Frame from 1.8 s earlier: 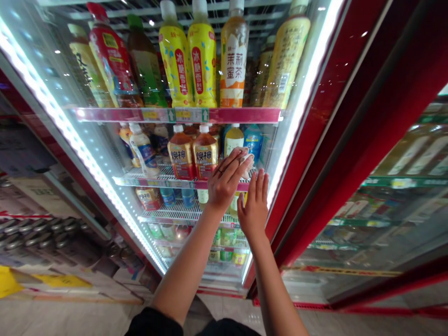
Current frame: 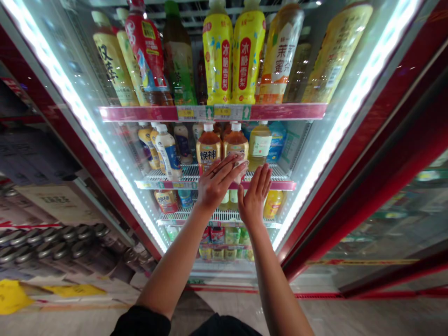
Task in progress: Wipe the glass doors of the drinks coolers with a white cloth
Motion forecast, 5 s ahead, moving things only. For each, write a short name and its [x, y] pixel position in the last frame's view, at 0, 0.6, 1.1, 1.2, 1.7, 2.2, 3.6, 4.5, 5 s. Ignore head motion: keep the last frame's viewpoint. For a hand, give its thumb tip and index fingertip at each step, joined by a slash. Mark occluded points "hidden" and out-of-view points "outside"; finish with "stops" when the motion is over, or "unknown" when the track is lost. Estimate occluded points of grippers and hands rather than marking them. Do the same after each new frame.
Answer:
white cloth: [237, 168] [225, 162] [212, 160] [216, 156] [195, 154] [184, 153] [150, 169] [134, 165] [117, 158]
left hand: [232, 172]/[249, 159] [218, 167]/[233, 152] [207, 166]/[219, 152] [210, 163]/[221, 147] [191, 164]/[202, 150] [181, 162]/[189, 149] [149, 173]/[152, 161] [137, 171]/[130, 159] [123, 170]/[109, 152]
right hand: [239, 185]/[259, 168] [212, 187]/[232, 172] [213, 184]/[233, 171] [213, 185]/[232, 171] [212, 185]/[232, 172] [195, 186]/[208, 170] [171, 186]/[178, 168] [155, 189]/[154, 169] [152, 187]/[156, 168]

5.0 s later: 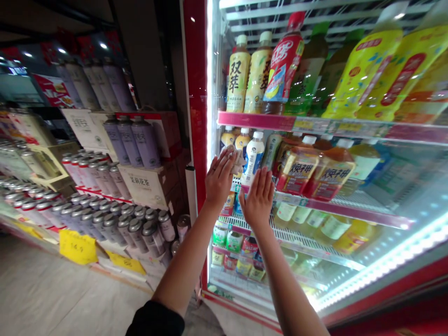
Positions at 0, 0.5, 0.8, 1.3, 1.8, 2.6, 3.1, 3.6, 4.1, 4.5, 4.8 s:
white cloth: [232, 157] [234, 159] [237, 166] [224, 152] [207, 147] [223, 166] [218, 171] [206, 172] [205, 172] [206, 173] [210, 168]
left hand: [227, 168]/[235, 151] [233, 167]/[242, 154] [236, 172]/[247, 159] [224, 167]/[230, 150] [213, 165]/[213, 144] [221, 180]/[225, 162] [214, 182]/[194, 158] [196, 180]/[192, 162] [197, 187]/[184, 169] [196, 190]/[186, 172] [201, 198]/[195, 179]
right hand: [241, 188]/[259, 172] [240, 190]/[259, 172] [240, 189]/[259, 171] [240, 190]/[258, 172] [233, 189]/[242, 171] [237, 191]/[243, 173] [230, 178]/[220, 166] [212, 185]/[201, 168] [211, 179]/[195, 170] [213, 180]/[196, 172] [219, 178]/[204, 166]

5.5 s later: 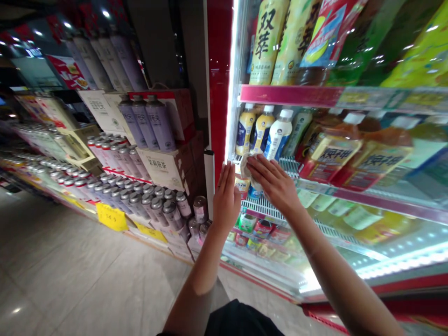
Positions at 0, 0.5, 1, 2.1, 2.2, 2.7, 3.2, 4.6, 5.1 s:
white cloth: [250, 167] [269, 168] [272, 171] [300, 172] [292, 169] [304, 173] [320, 180] [359, 187] [373, 188]
left hand: [233, 186]/[233, 164] [257, 186]/[247, 166] [259, 187]/[244, 168] [276, 194]/[265, 176] [276, 196]/[267, 177] [281, 198]/[274, 179] [303, 207]/[300, 184] [302, 204]/[298, 186] [325, 219]/[330, 200]
right hand: [258, 176]/[248, 163] [278, 178]/[269, 163] [282, 184]/[278, 165] [307, 189]/[310, 170] [302, 187]/[303, 168] [313, 191]/[314, 170] [323, 196]/[327, 177] [361, 204]/[376, 189] [375, 207]/[393, 190]

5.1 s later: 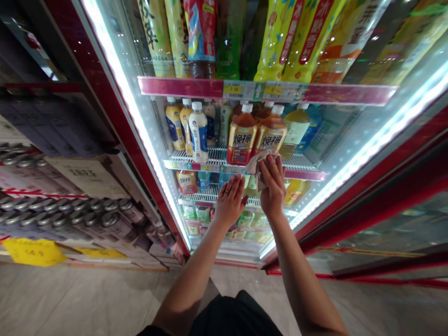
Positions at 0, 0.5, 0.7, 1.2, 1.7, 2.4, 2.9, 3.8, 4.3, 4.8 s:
white cloth: [260, 164] [265, 166] [265, 177] [273, 176] [283, 180] [304, 175] [318, 177] [347, 181] [356, 181] [363, 186]
left hand: [246, 196]/[241, 180] [247, 194]/[241, 178] [246, 193]/[239, 177] [262, 195]/[253, 179] [267, 193]/[259, 176] [271, 192]/[263, 178] [293, 196]/[279, 179] [309, 195]/[301, 179] [305, 194]/[299, 179] [306, 194]/[297, 178]
right hand: [266, 178]/[264, 164] [273, 178]/[271, 164] [274, 186]/[268, 173] [282, 186]/[280, 175] [291, 189]/[290, 178] [311, 184]/[312, 169] [324, 187]/[331, 174] [349, 191]/[358, 177] [350, 194]/[372, 179] [358, 197]/[380, 186]

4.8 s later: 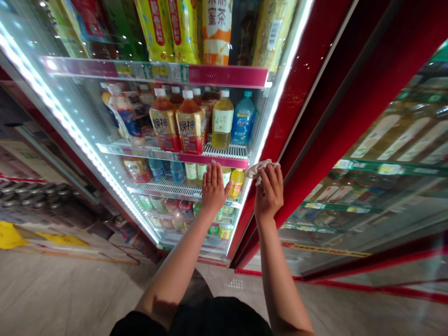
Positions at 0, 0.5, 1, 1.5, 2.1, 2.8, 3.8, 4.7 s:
white cloth: [260, 171] [258, 170] [248, 172] [246, 172] [251, 180] [244, 169] [217, 164] [204, 168]
left hand: [231, 182]/[216, 164] [231, 182]/[217, 163] [230, 181]/[218, 162] [231, 181]/[219, 162] [231, 182]/[218, 164] [230, 182]/[218, 167] [207, 188]/[198, 169] [183, 185]/[167, 167]
right hand: [262, 183]/[264, 169] [259, 184]/[263, 169] [252, 187]/[254, 170] [248, 186]/[249, 169] [255, 193]/[254, 178] [247, 186]/[246, 167] [221, 179]/[217, 158] [210, 180]/[205, 159]

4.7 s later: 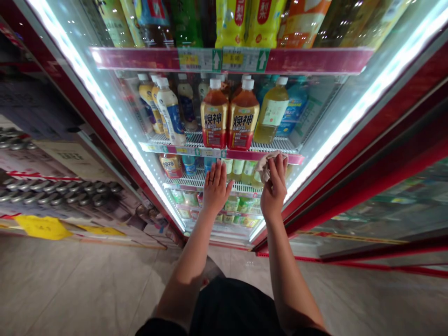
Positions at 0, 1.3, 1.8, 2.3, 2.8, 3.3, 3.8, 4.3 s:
white cloth: [267, 166] [226, 162] [215, 162] [207, 163] [199, 164] [190, 161] [187, 165] [175, 162]
left hand: [232, 182]/[222, 165] [210, 182]/[198, 167] [200, 180]/[192, 165] [200, 181]/[191, 166] [185, 181]/[176, 166] [184, 183]/[182, 168] [182, 183]/[182, 169] [174, 183]/[170, 166]
right hand: [269, 178]/[273, 157] [230, 176]/[226, 159] [218, 174]/[212, 157] [213, 172]/[206, 155] [204, 174]/[194, 157] [197, 173]/[188, 154] [194, 177]/[183, 159] [184, 174]/[170, 156]

